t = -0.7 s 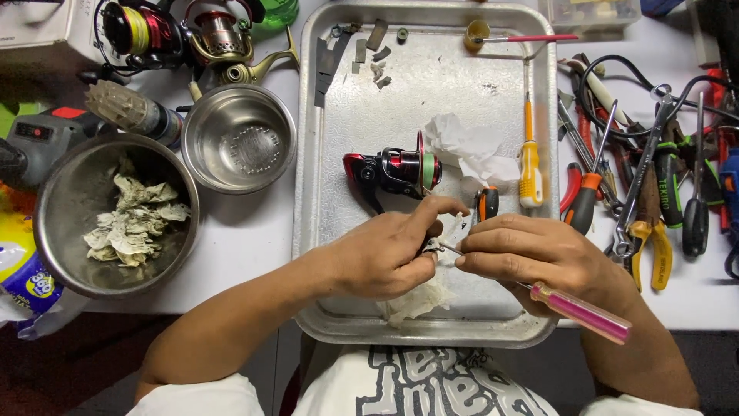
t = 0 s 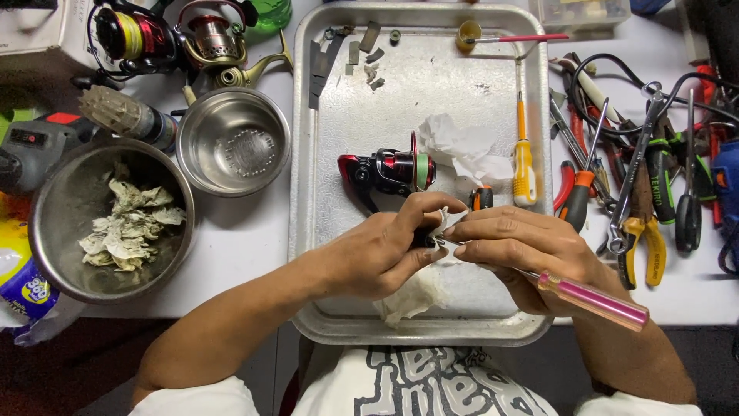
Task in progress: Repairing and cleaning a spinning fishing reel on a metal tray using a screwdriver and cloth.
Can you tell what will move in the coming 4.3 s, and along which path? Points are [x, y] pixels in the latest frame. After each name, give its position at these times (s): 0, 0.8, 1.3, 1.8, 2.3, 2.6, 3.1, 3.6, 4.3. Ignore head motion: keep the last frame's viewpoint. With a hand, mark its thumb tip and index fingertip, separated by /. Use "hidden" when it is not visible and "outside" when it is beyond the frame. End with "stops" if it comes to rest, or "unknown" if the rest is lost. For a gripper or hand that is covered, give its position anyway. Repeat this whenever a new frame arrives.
pink-handled screwdriver: [547, 282] [563, 228] [569, 216] [573, 222] [586, 229] [584, 227] [588, 231] [576, 229] [572, 216]
black reel crank handle: [425, 240] [420, 232] [420, 231] [420, 220] [418, 239] [410, 238] [411, 241] [410, 240] [420, 228]
small white tissue scrap: [446, 239] [449, 224] [456, 221] [464, 208] [464, 212] stops
left hand: [441, 258]/[455, 206] [433, 240]/[436, 205] [435, 237]/[453, 200] [442, 226]/[450, 198] [442, 231]/[455, 206] [439, 227]/[460, 207] [437, 228]/[459, 209] [436, 225]/[454, 209] [439, 231]/[449, 213]
right hand: [486, 263]/[461, 252] [493, 232]/[467, 231] [497, 225]/[480, 220] [500, 218]/[479, 208] [514, 222]/[488, 211] [508, 220]/[483, 213] [514, 227]/[497, 216] [501, 218]/[480, 213] [501, 218]/[473, 216]

